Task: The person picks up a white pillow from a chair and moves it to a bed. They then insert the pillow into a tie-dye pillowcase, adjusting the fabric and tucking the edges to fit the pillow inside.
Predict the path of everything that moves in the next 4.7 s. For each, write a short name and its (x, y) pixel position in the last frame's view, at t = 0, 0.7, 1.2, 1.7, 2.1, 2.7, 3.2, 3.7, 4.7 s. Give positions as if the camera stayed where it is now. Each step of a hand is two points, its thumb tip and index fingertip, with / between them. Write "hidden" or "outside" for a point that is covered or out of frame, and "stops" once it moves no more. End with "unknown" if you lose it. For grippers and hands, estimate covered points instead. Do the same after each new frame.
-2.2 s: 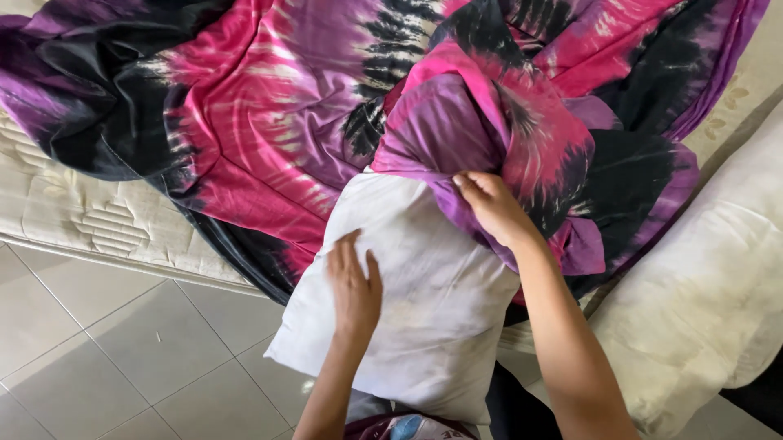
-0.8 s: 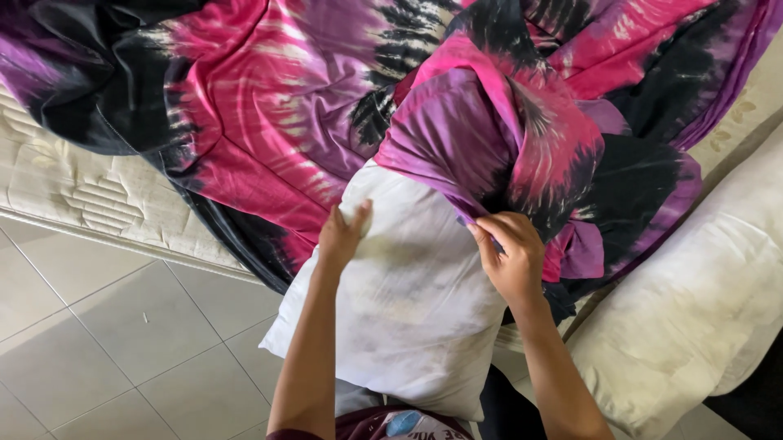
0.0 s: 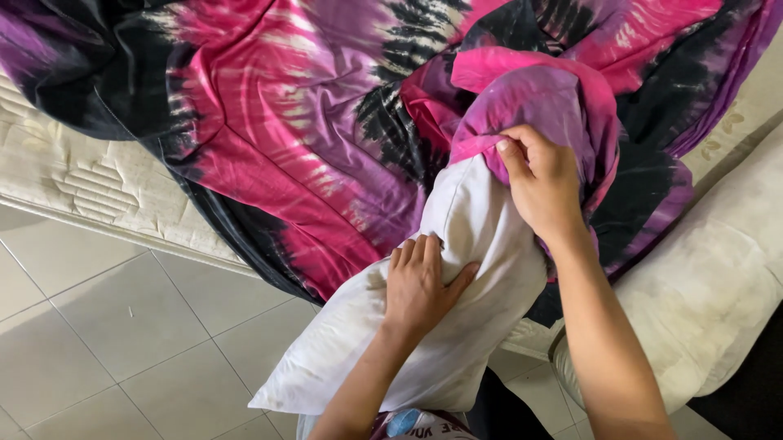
white rectangular pillow: (422, 293) (408, 301) (409, 300) (400, 293) (400, 290) (411, 298) (420, 321) (406, 317) (401, 327)
tie-dye pillowcase: (538, 128) (514, 156) (495, 151) (489, 151) (487, 150) (494, 161) (530, 183) (504, 167) (510, 181)
left hand: (478, 265)/(439, 250) (441, 239)/(418, 214) (413, 228)/(393, 215) (364, 208)/(361, 197) (358, 186)/(350, 167) (403, 221)/(397, 202) (427, 267)/(435, 241) (401, 236)/(401, 203) (392, 221)/(415, 206)
right hand: (504, 144)/(496, 143) (430, 221)/(438, 199) (462, 236)/(463, 229) (442, 250)/(452, 223) (473, 266)/(476, 259) (546, 148)/(555, 141) (595, 20)/(592, 13) (450, 203)/(489, 182) (427, 230)/(435, 228)

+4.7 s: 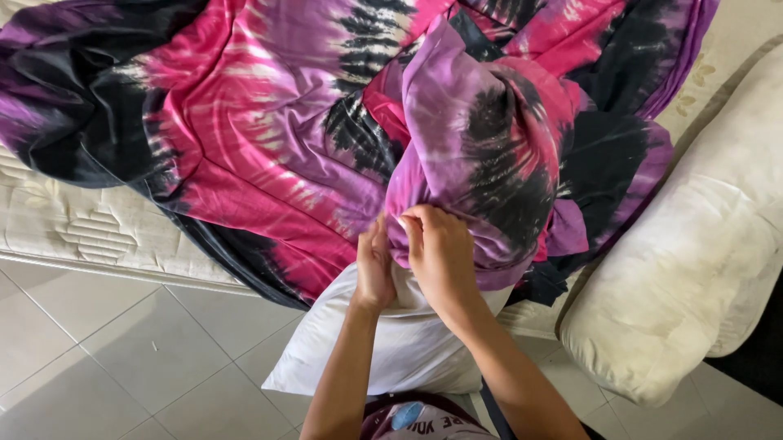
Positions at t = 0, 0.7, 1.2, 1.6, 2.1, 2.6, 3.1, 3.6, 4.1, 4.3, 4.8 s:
white rectangular pillow: (394, 320) (391, 302) (378, 290) (382, 292) (379, 291) (380, 276) (374, 274) (363, 269) (382, 286) (385, 293) (391, 300)
tie-dye pillowcase: (475, 165) (433, 142) (431, 134) (433, 138) (429, 134) (432, 114) (441, 113) (446, 137) (475, 143) (477, 143) (484, 164)
left hand: (371, 220)/(394, 203) (346, 190)/(341, 190) (454, 286)/(419, 286) (424, 275)/(417, 296) (375, 259)/(378, 274) (398, 253)/(392, 271) (462, 239)/(450, 235) (445, 246)/(432, 250) (480, 252)/(472, 249) (477, 243)/(474, 237) (468, 277)/(462, 280)
right hand: (400, 222)/(407, 220) (461, 252)/(470, 211) (445, 232)/(444, 237) (453, 246)/(451, 226) (483, 218)/(479, 232) (496, 218)/(502, 212) (502, 218)/(494, 216) (475, 275)/(472, 262) (480, 266)/(509, 232) (495, 269)/(487, 249) (592, 195)/(614, 182)

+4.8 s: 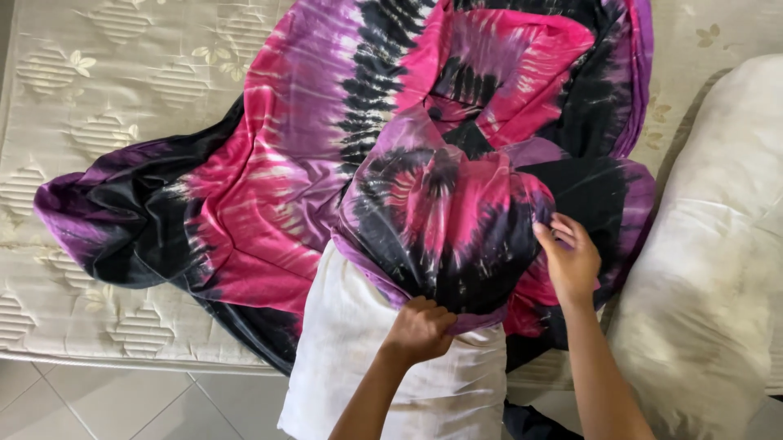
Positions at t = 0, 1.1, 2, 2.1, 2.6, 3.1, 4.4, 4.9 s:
white rectangular pillow: (385, 354) (375, 339) (370, 350) (370, 351) (382, 349) (375, 330) (377, 333) (386, 333)
tie-dye pillowcase: (443, 222) (450, 218) (443, 221) (442, 222) (441, 219) (431, 199) (438, 203) (441, 200)
left hand: (451, 321)/(447, 326) (462, 312)/(457, 307) (421, 326)/(420, 322) (416, 335)/(418, 328) (401, 306)/(403, 300) (446, 323)/(443, 330) (435, 317)/(429, 306) (401, 260)/(410, 256)
right hand: (538, 230)/(555, 217) (478, 318)/(481, 312) (436, 317)/(434, 289) (426, 327)/(418, 310) (469, 322)/(476, 302) (458, 303)/(461, 270) (462, 295)/(479, 263) (476, 259)/(473, 246)

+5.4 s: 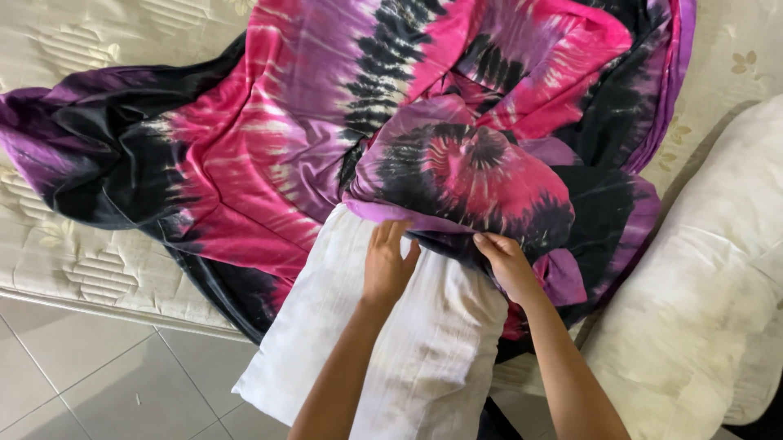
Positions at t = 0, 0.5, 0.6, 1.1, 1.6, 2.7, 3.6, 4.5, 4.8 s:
white rectangular pillow: (382, 318) (382, 320) (379, 318) (382, 324) (396, 320) (372, 325) (357, 263) (366, 276) (368, 275)
tie-dye pillowcase: (462, 186) (461, 188) (460, 187) (463, 190) (476, 188) (525, 191) (529, 195) (532, 225) (531, 226)
left hand: (414, 243)/(411, 224) (437, 259)/(439, 267) (434, 266)/(439, 277) (322, 279)/(275, 286) (361, 319)/(351, 330) (439, 348)/(376, 285) (414, 296)/(417, 254) (436, 318)/(454, 288) (458, 333)/(468, 294)
right hand: (480, 238)/(469, 245) (472, 259)/(468, 240) (456, 282)/(449, 251) (462, 265)/(455, 259) (443, 242)/(439, 225) (531, 283)/(528, 267) (535, 285)/(525, 273) (521, 327)/(510, 326) (503, 332)/(500, 324)

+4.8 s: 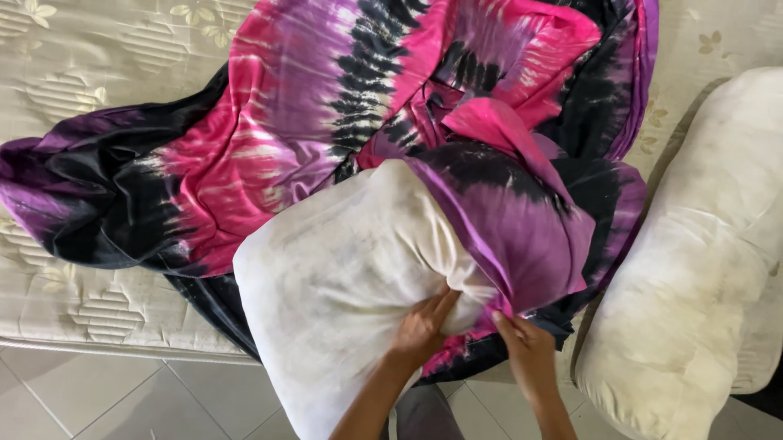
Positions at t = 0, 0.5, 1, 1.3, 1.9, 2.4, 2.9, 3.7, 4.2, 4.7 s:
white rectangular pillow: (361, 279) (374, 283) (372, 296) (366, 304) (370, 317) (368, 302) (356, 301) (396, 300) (394, 314) (417, 335)
tie-dye pillowcase: (511, 214) (507, 226) (507, 226) (505, 227) (521, 216) (501, 216) (492, 212) (523, 220) (527, 234) (543, 227)
left hand: (454, 325)/(459, 286) (381, 262)/(352, 229) (360, 238)/(358, 248) (355, 247)/(362, 258) (427, 319)/(427, 321) (352, 290)/(341, 270) (414, 364)/(417, 359) (478, 376)/(469, 399) (363, 247)/(318, 228) (426, 344)/(401, 326)
right hand: (495, 319)/(492, 312) (508, 319)/(525, 303) (463, 270)/(454, 271) (434, 301)/(431, 298) (430, 245)/(432, 241) (468, 314)/(479, 298) (518, 337)/(506, 331) (536, 349)/(527, 340) (464, 283)/(470, 272) (473, 254)/(483, 251)

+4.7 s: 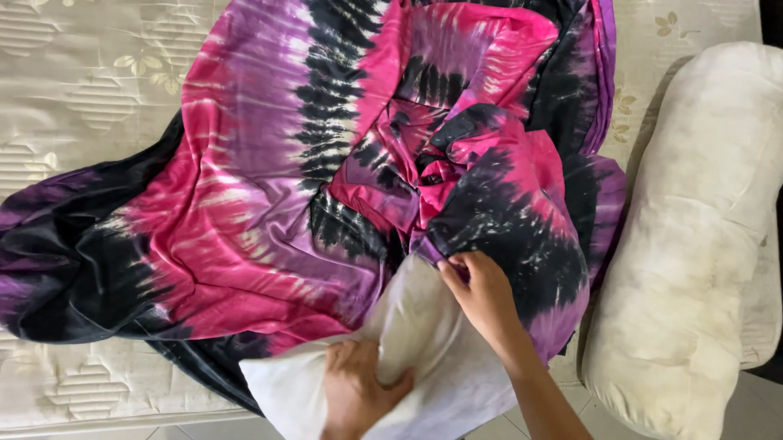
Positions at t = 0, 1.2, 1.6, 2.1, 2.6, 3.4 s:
white rectangular pillow: (398, 361) (374, 336) (383, 340) (374, 317) (383, 322) (440, 334)
tie-dye pillowcase: (508, 232) (482, 226) (490, 229) (501, 211) (512, 221) (576, 230)
left hand: (408, 368)/(381, 354) (328, 303)/(310, 284) (480, 411)/(467, 387) (454, 316)/(449, 315) (478, 315)/(471, 300) (421, 379)/(414, 400)
right hand: (442, 269)/(452, 264) (487, 333)/(495, 304) (532, 354)/(525, 345) (518, 310)/(508, 308) (521, 338)/(505, 330) (510, 331)/(514, 302)

